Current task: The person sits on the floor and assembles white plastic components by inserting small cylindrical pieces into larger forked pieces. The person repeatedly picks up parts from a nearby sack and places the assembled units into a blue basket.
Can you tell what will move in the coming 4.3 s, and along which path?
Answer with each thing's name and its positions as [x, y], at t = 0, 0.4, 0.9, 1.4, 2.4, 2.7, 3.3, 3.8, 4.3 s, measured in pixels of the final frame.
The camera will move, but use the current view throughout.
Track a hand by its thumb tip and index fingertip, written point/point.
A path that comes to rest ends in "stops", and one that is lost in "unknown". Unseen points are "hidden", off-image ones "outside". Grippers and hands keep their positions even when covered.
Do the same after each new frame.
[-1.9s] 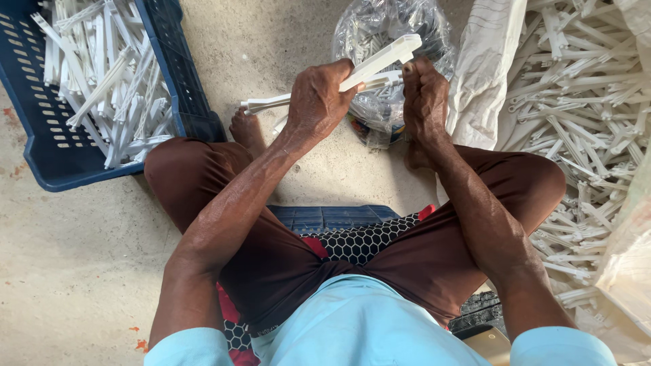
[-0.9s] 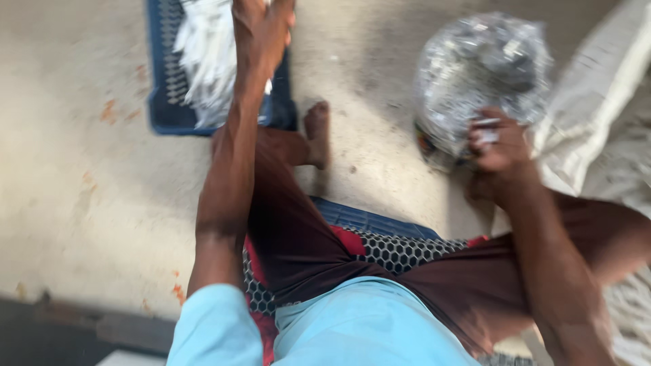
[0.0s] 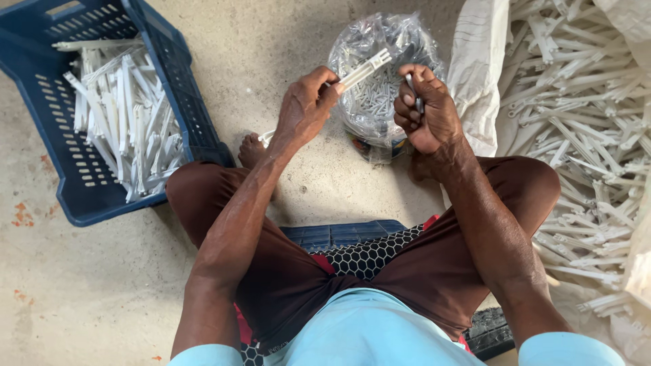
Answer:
handful of small white cylindrical pins: [415, 94] [420, 96] [410, 71] [400, 70] hidden hidden hidden hidden hidden
left hand: [343, 85]/[338, 88] [343, 83]/[337, 86] [344, 83]/[338, 84] [348, 92]/[344, 90] [349, 97]/[347, 97] stops
right hand: [417, 72]/[405, 73] [417, 62]/[415, 64] [423, 60]/[423, 64] [407, 65]/[409, 60] [404, 74]/[409, 75] [408, 67]/[408, 82] [408, 73]/[412, 79] [413, 75]/[415, 84] [411, 73]/[408, 91]

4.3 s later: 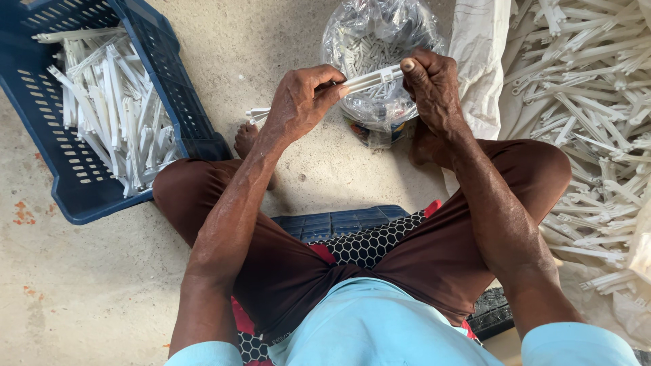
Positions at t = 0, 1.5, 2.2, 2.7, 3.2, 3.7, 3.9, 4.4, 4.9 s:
right hand: [406, 63]/[404, 81] [414, 65]/[414, 78] [404, 65]/[408, 79] [402, 65]/[406, 82] [402, 66]/[406, 85] [398, 62]/[403, 81] [397, 66]/[404, 80] [398, 63]/[397, 90] [392, 74]/[403, 84]

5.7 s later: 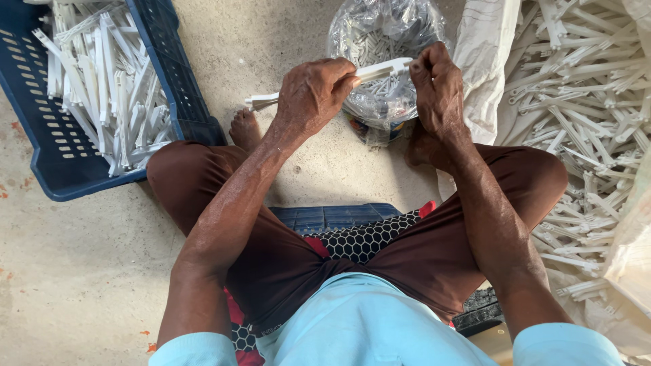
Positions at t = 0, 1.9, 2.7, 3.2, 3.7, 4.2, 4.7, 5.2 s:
white forked plastic piece: hidden hidden hidden hidden hidden [602, 166] [290, 114] [291, 88]
white forked plastic piece: hidden hidden hidden hidden hidden outside [313, 57] [318, 103]
handful of small white cylindrical pins: hidden [507, 83] [540, 198] hidden hidden hidden hidden hidden
left hand: [355, 80]/[351, 76] [279, 62]/[263, 32] [302, 39]/[303, 12] unknown
right hand: [415, 58]/[417, 69] [523, 54]/[510, 58] [549, 188]/[550, 183] [530, 171]/[541, 192] [547, 189]/[547, 196] [566, 185]/[572, 180] [313, 163]/[316, 154] [313, 131]/[318, 141]

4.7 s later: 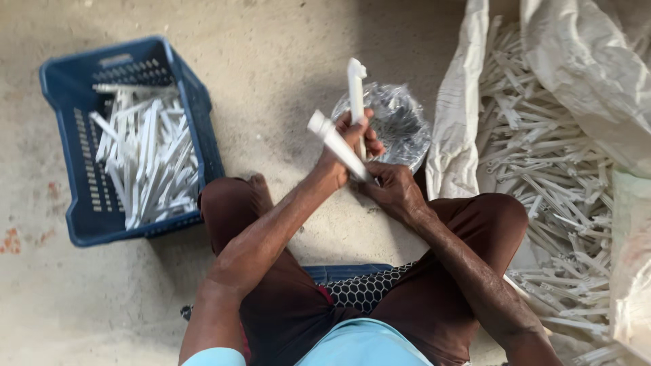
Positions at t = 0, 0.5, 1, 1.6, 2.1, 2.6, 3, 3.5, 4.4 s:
white forked plastic piece: [341, 149] [338, 134] [341, 136] [340, 153] [337, 166] [339, 180] [341, 181] [338, 182] [335, 181]
white forked plastic piece: [357, 112] [356, 145] [331, 121] [335, 141] [331, 154] [335, 171] stops
handful of small white cylindrical pins: hidden hidden [399, 152] [411, 143] [404, 139] [396, 161] [403, 163] [404, 167] hidden
left hand: [364, 115]/[373, 110] [362, 141]/[351, 130] [342, 131]/[342, 121] [346, 150]/[345, 143] [343, 164]/[340, 161] [352, 175]/[348, 173] stops
right hand: [358, 185]/[358, 180] [351, 167]/[353, 176] [405, 148]/[399, 138] [418, 133]/[418, 133] [412, 137]/[414, 134] [392, 164]/[394, 159] [400, 163]/[400, 158] [393, 167]/[396, 161] [396, 162]/[397, 163]

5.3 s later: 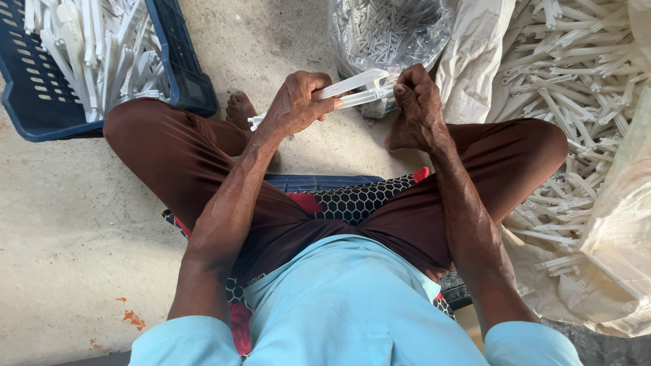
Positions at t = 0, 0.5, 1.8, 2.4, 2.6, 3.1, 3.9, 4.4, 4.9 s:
right hand: [397, 83]/[399, 90] [401, 86]/[400, 93] [397, 86]/[396, 103] [398, 86]/[399, 99] [391, 87]/[394, 100] [389, 84]/[393, 99] [385, 78]/[387, 96] [388, 81]/[392, 103] [385, 78]/[387, 105]

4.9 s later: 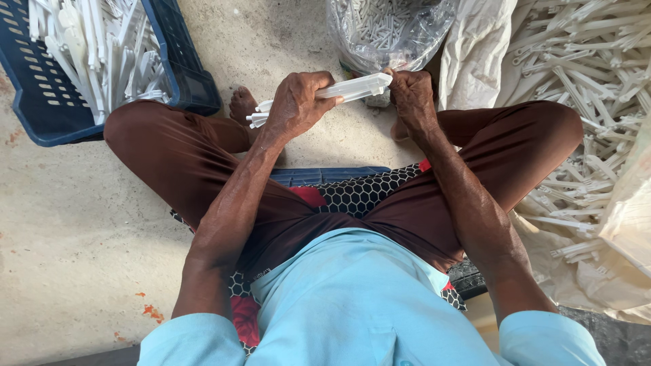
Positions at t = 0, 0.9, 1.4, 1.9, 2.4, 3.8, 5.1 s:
white forked plastic piece: [319, 104] [321, 98] [300, 47] hidden hidden hidden hidden
white forked plastic piece: [322, 93] [324, 88] [297, 36] [315, 62] [331, 86] [331, 93] [333, 93]
handful of small white cylindrical pins: hidden hidden [427, 95] [437, 91] [425, 79] [409, 68] [403, 72]
left hand: [342, 100]/[333, 96] [344, 97]/[334, 93] [308, 42]/[299, 39] outside [340, 81]/[340, 87] [347, 92]/[342, 95] [348, 92]/[345, 95]
right hand: [387, 70]/[390, 99] [392, 69]/[398, 91] [430, 63]/[430, 72] [440, 71]/[437, 68] [428, 64]/[423, 65] [416, 64]/[421, 60] [401, 65]/[404, 76]

